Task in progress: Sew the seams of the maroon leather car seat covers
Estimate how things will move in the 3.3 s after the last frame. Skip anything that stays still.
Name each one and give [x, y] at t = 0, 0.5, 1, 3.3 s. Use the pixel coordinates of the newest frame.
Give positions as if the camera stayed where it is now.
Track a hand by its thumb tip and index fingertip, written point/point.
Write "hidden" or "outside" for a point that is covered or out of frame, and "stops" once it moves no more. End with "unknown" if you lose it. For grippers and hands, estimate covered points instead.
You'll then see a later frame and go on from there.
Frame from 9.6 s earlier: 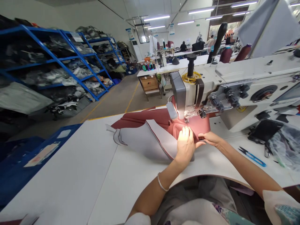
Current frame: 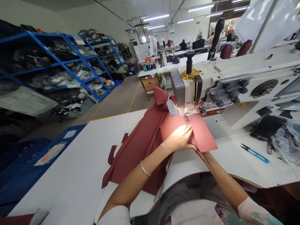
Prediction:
maroon leather seat cover: [150, 142] [147, 140] [145, 138] [159, 147]
blue thread snips: [256, 154] [256, 154] [256, 154] [145, 135]
left hand: [197, 150]/[193, 129] [187, 132]/[191, 129] [181, 124]/[187, 124] [115, 127]/[117, 124]

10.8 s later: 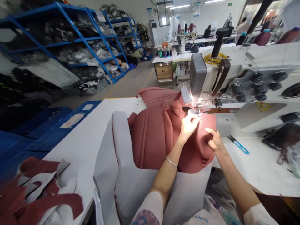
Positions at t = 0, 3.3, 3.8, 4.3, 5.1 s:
maroon leather seat cover: [162, 98] [167, 95] [167, 88] [161, 93] [161, 93]
maroon seat cover with gray backing: [157, 153] [158, 140] [158, 140] [152, 150] [168, 154]
blue thread snips: [240, 145] hidden hidden [262, 151] [262, 151]
left hand: [199, 118]/[199, 118] [189, 108]/[190, 108] [158, 86]/[158, 87] [167, 170]/[162, 180] [192, 141]/[193, 155]

